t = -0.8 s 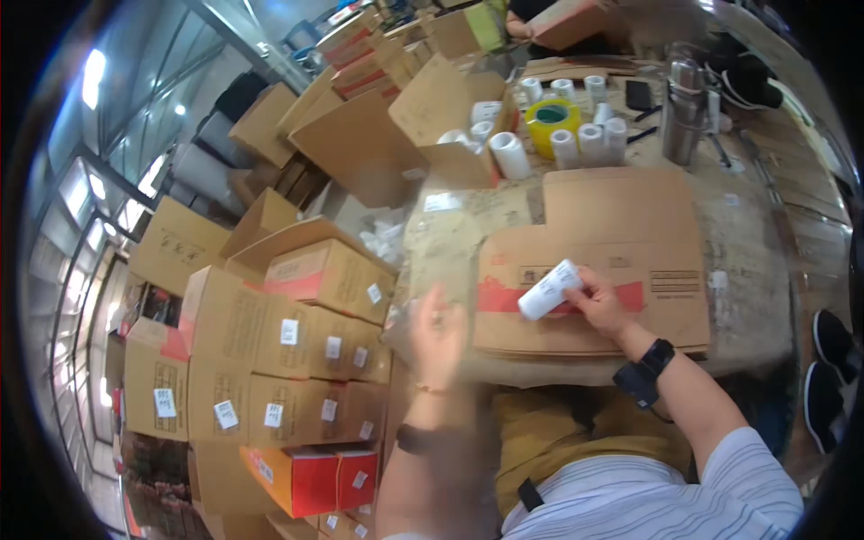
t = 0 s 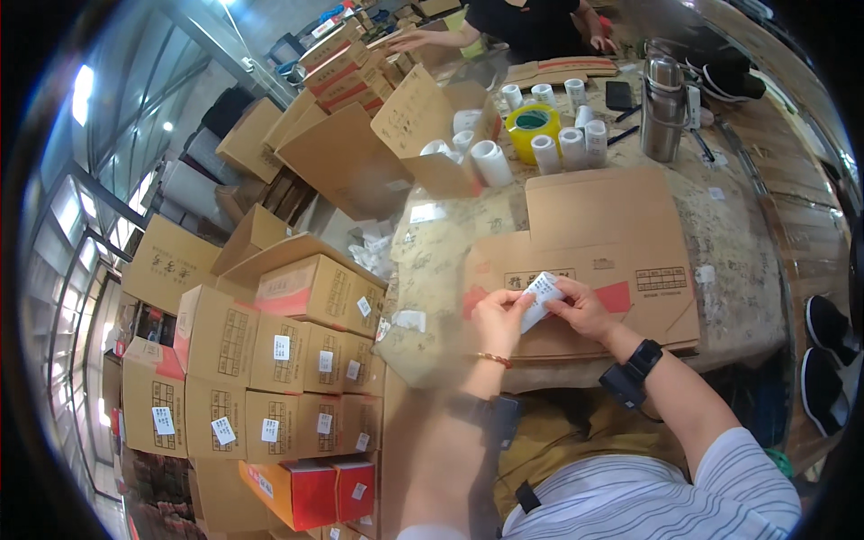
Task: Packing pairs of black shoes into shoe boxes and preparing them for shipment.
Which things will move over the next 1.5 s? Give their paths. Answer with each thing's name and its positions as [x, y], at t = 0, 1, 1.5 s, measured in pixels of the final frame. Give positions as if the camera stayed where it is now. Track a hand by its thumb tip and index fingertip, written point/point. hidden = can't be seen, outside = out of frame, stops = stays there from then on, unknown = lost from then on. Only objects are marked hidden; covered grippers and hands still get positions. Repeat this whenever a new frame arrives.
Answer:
white roll of labels: [539, 300] [542, 291] [530, 177]
left hand: [529, 299]/[523, 297] [328, 322]/[300, 310] [446, 301]/[429, 282]
right hand: [546, 303]/[542, 301] [558, 289]/[552, 282] [536, 188]/[538, 178]

